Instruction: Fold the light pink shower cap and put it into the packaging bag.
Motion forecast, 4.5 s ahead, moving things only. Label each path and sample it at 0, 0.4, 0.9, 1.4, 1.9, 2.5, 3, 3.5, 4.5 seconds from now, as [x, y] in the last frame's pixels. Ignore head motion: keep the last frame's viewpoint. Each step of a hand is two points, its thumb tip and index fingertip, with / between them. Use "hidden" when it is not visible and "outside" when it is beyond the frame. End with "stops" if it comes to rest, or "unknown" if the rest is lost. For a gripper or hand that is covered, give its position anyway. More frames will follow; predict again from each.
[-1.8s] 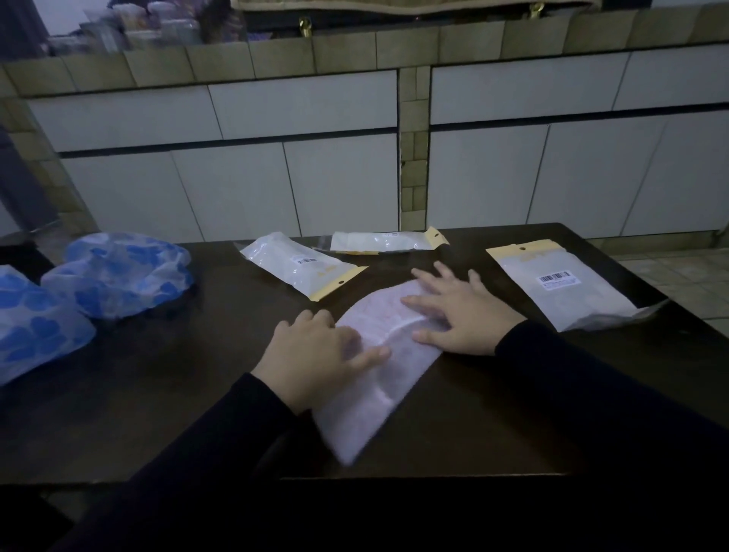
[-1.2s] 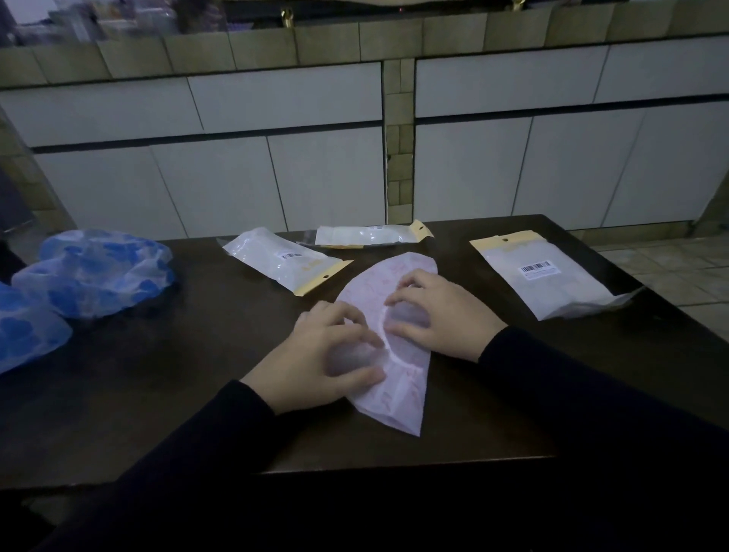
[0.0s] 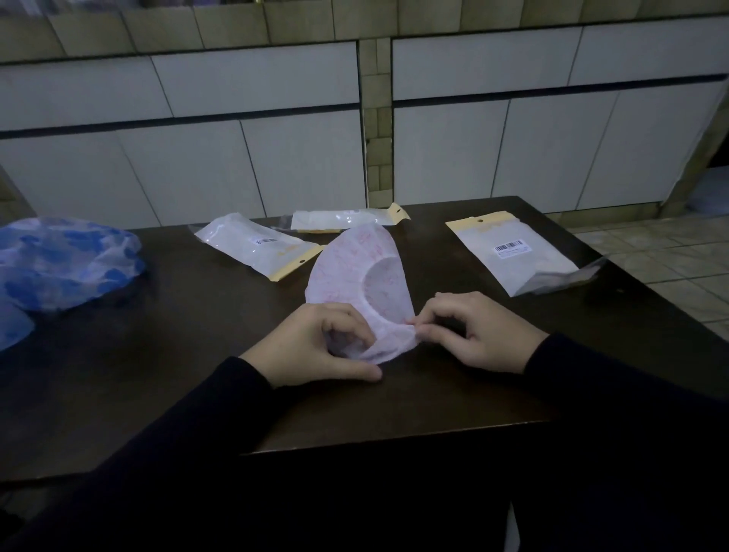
light pink shower cap: [361, 291] [363, 292] [359, 292] [354, 286] [353, 281] [355, 278] stops
left hand: [380, 369]/[378, 353] [374, 341]/[384, 334] [373, 348]/[381, 343] [366, 349]/[377, 327] [366, 338]/[371, 334] [365, 308]/[351, 324] [354, 335]/[355, 323] [347, 317]/[345, 326] [350, 330]/[348, 311]
right hand: [415, 338]/[412, 342] [401, 332]/[411, 348] [397, 334]/[396, 332] [396, 339]/[399, 337] [393, 315]/[396, 316] [389, 299]/[394, 301] [389, 324]/[386, 314] [384, 310]/[386, 306] [378, 315]/[374, 298]

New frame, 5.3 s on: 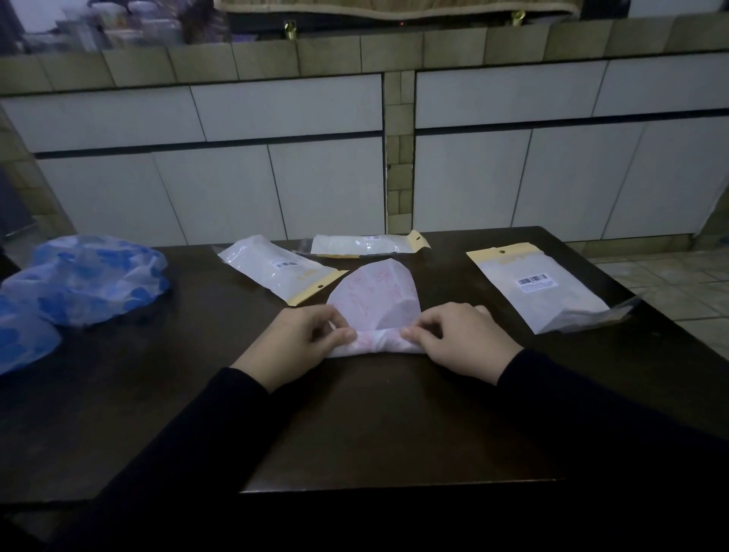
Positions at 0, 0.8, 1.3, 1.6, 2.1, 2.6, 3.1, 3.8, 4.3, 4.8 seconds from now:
light pink shower cap: [375, 311] [378, 306] [376, 316] [375, 318] [379, 316] [382, 313] [385, 327] [388, 324] [389, 335] [387, 336]
left hand: [354, 333]/[349, 337] [361, 353]/[364, 332] [357, 337]/[351, 347] [357, 335]/[348, 331] [355, 337]/[361, 330] [365, 343]/[368, 331] [362, 334]/[364, 334] [373, 350]/[367, 329] [364, 334]/[364, 343] [364, 331]/[369, 327]
right hand: [402, 320]/[405, 328] [395, 340]/[393, 322] [403, 319]/[401, 325] [401, 321]/[398, 314] [401, 322]/[391, 316] [400, 331]/[395, 318] [407, 320]/[412, 325] [401, 335]/[402, 314] [409, 326]/[407, 330] [407, 317]/[417, 310]

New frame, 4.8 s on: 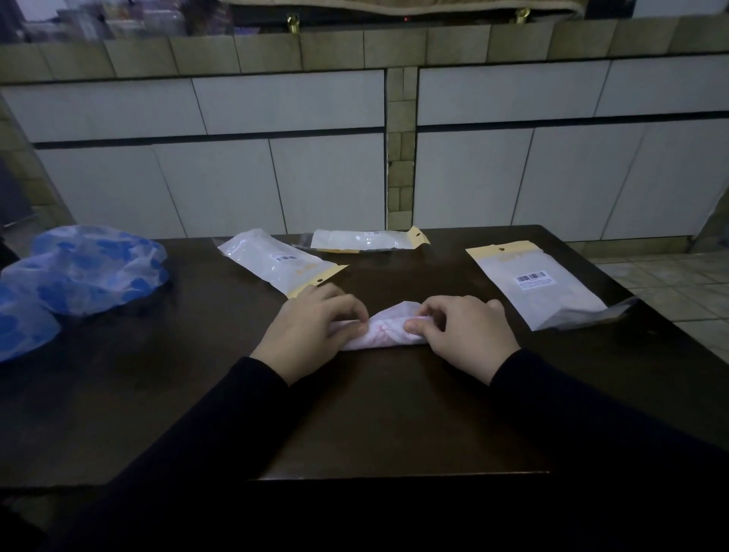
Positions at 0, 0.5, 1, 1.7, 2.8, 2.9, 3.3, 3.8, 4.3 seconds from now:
light pink shower cap: [385, 330] [392, 326] [395, 332] [397, 326] [411, 304] [423, 297] [458, 284] [433, 268] [369, 256]
white packaging bag with yellow header: [536, 285] [536, 285] [536, 285] [536, 285] [536, 285] [536, 285] [551, 280] [560, 254] [453, 256]
left hand: [363, 324]/[368, 321] [383, 343]/[385, 318] [381, 328]/[385, 321] [382, 314]/[389, 308] [403, 314]/[403, 301] [414, 307]/[414, 293] [449, 293]/[445, 280] [421, 279]/[417, 266] [363, 266]/[358, 255]
right hand: [406, 311]/[415, 305] [405, 334]/[400, 314] [409, 316]/[405, 310] [416, 311]/[409, 301] [455, 259]/[461, 241] [510, 237]/[518, 232] [548, 294]/[573, 290] [541, 253]/[555, 256] [450, 258]/[460, 272]

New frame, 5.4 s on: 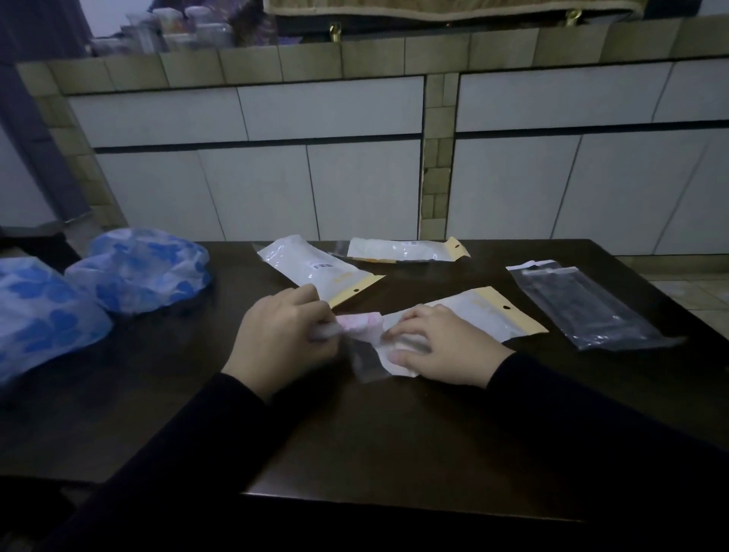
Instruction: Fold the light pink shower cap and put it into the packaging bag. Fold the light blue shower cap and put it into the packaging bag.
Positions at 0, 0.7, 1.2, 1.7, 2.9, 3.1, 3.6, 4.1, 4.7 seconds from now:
light pink shower cap: [347, 327] [344, 333] [358, 330] [362, 321] hidden hidden hidden hidden hidden
white packaging bag with yellow header: [461, 324] [460, 325] [463, 324] [462, 325] [456, 304] [441, 294] [417, 282] [430, 283] [430, 283]
light blue floral shower cap: [141, 270] [141, 270] [141, 270] [141, 270] [141, 270] [141, 270] [141, 270] [141, 270] [138, 254]
filled white packaging bag with yellow header: [317, 270] [317, 270] [317, 270] [317, 270] [287, 257] [275, 243] stops
left hand: [337, 338]/[328, 332] [325, 345]/[321, 337] [355, 334]/[360, 319] [336, 307]/[332, 325] [319, 321]/[291, 301] [317, 321]/[291, 306] [310, 321]/[294, 310] [169, 303]/[159, 262] [148, 254]/[144, 236]
right hand: [386, 349]/[378, 331] [392, 329]/[392, 326] [394, 326]/[395, 321] [393, 318]/[396, 314] [406, 293]/[406, 280] [394, 283]/[395, 272] [366, 264]/[366, 254] [188, 301]/[181, 264] [183, 236]/[178, 228]

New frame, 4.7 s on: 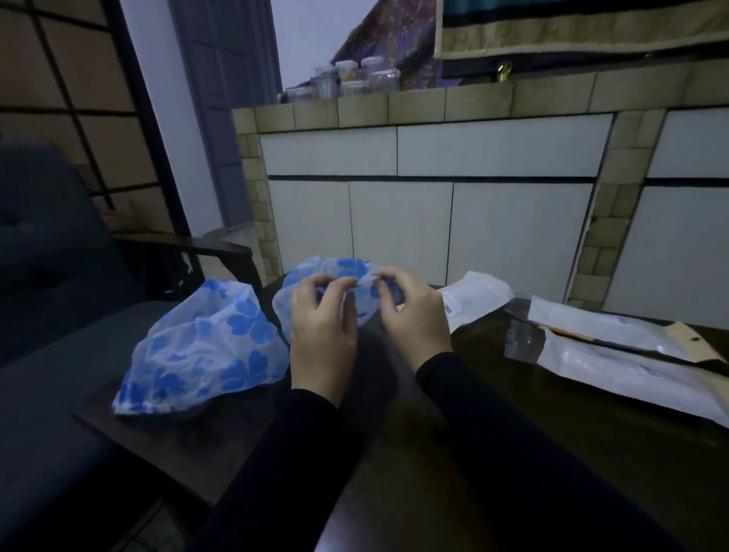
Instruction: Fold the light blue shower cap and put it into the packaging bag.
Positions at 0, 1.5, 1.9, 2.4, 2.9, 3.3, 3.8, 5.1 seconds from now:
light blue floral shower cap: [330, 291] [470, 396] [443, 380] [453, 410] [456, 438] [458, 435] [483, 480] [486, 487]
left hand: [348, 297]/[348, 279] [480, 313]/[455, 327] [417, 308]/[376, 330] [407, 336]/[386, 353] [454, 422]/[440, 354] [392, 488]/[405, 358] [460, 475]/[439, 372] [489, 543]/[442, 406]
right hand: [379, 282]/[374, 273] [540, 289]/[519, 292] [526, 300]/[518, 326] [527, 324]/[530, 329] [480, 401]/[471, 369] [494, 497]/[480, 391] [489, 427]/[489, 378] [505, 538]/[505, 439]

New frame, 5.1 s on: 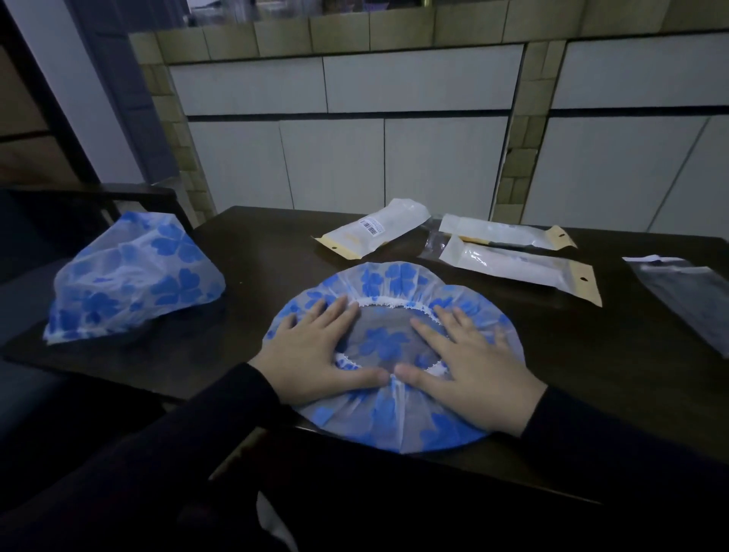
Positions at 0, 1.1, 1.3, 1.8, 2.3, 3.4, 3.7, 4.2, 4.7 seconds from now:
light blue floral shower cap: [394, 351] [394, 333] [395, 332] [400, 304] [393, 316] [379, 311] [384, 310] [374, 313] [360, 339]
left hand: [389, 377]/[361, 299] [362, 401]/[371, 368] [354, 421]/[373, 369] [344, 310]/[342, 325] [336, 300]/[315, 305] [343, 283]/[335, 281] [393, 305]/[392, 283] [348, 311]/[334, 282] [362, 304]/[357, 298]
right hand: [398, 369]/[410, 315] [481, 356]/[477, 361] [492, 399]/[473, 373] [482, 335]/[472, 324] [456, 298]/[472, 300] [384, 282]/[383, 261] [380, 313]/[376, 285] [399, 327]/[393, 285] [404, 300]/[394, 285]

